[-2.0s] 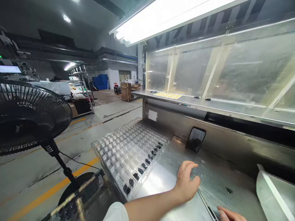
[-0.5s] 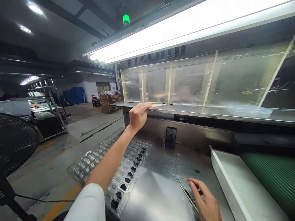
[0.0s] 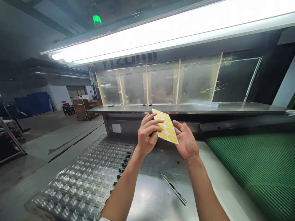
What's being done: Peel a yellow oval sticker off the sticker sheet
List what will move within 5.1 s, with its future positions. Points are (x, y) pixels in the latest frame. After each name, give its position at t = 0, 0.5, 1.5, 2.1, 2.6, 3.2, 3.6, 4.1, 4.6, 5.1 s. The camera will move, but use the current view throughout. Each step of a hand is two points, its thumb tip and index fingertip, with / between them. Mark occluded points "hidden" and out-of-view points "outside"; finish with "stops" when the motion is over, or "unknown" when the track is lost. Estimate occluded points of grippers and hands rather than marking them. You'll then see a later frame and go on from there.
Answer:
sheet of yellow oval stickers: (165, 126) (167, 127) (162, 129) (162, 129) (162, 130) (160, 129) stops
left hand: (157, 129)/(164, 132) (155, 127)/(154, 123) (161, 130)/(159, 126) (162, 131)/(159, 126) (162, 131)/(158, 127) (160, 129)/(155, 126) (158, 129)/(154, 125) stops
right hand: (183, 123)/(174, 122) (176, 127)/(179, 125) (170, 128)/(173, 126) (171, 128)/(173, 126) (169, 128)/(172, 126) (171, 128)/(172, 126) (169, 129)/(170, 127) (166, 130)/(166, 127) (160, 131)/(164, 125) (161, 132)/(163, 125)

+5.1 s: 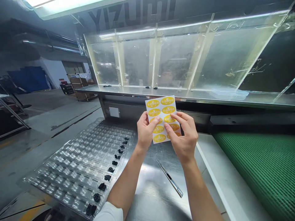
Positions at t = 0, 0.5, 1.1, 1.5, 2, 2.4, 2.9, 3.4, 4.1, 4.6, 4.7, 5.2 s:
sheet of yellow oval stickers: (163, 119) (165, 122) (171, 135) (169, 139) (167, 138) (167, 137) (166, 136) (167, 139) (168, 140) (168, 142) (166, 139) (166, 138)
left hand: (161, 117)/(156, 113) (164, 119)/(160, 117) (170, 122)/(166, 123) (169, 122)/(165, 126) (167, 121)/(165, 124) (168, 122)/(168, 123) (170, 122)/(169, 123) (171, 123)/(170, 125) (169, 123)/(167, 125) (167, 122)/(162, 126) (166, 121)/(161, 125) (168, 123)/(158, 122)
right hand: (167, 123)/(171, 115) (176, 122)/(181, 114) (183, 120)/(179, 122) (178, 121)/(181, 118) (169, 124)/(169, 118) (170, 124)/(168, 120) (171, 124)/(167, 122) (173, 126)/(169, 125) (177, 124)/(173, 121) (179, 123)/(177, 125) (178, 123)/(177, 124) (176, 124)/(176, 126)

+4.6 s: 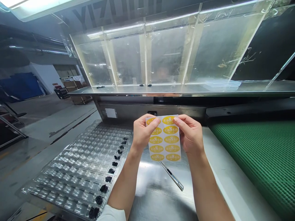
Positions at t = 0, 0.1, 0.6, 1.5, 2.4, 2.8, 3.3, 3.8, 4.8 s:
sheet of yellow oval stickers: (164, 139) (162, 136) (161, 135) (157, 134) (160, 133) (160, 133) (160, 134) (165, 138) (164, 141)
left hand: (161, 119)/(157, 123) (160, 118)/(157, 123) (162, 120)/(153, 119) (155, 117)/(150, 111) (153, 116)/(149, 110) (153, 116)/(149, 110) (153, 115)/(148, 110) (165, 123)/(157, 108) (166, 125)/(156, 106)

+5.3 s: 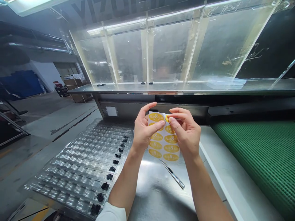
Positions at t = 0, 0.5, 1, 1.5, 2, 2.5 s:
left hand: (167, 122)/(154, 103) (164, 119)/(150, 101) (164, 118)/(154, 104) (165, 120)/(158, 111) (163, 120)/(159, 112) (164, 122)/(163, 110)
right hand: (169, 119)/(169, 116) (164, 122)/(163, 119) (163, 124)/(163, 123) (164, 123)/(163, 124) (166, 122)/(165, 123) (168, 123)/(167, 124)

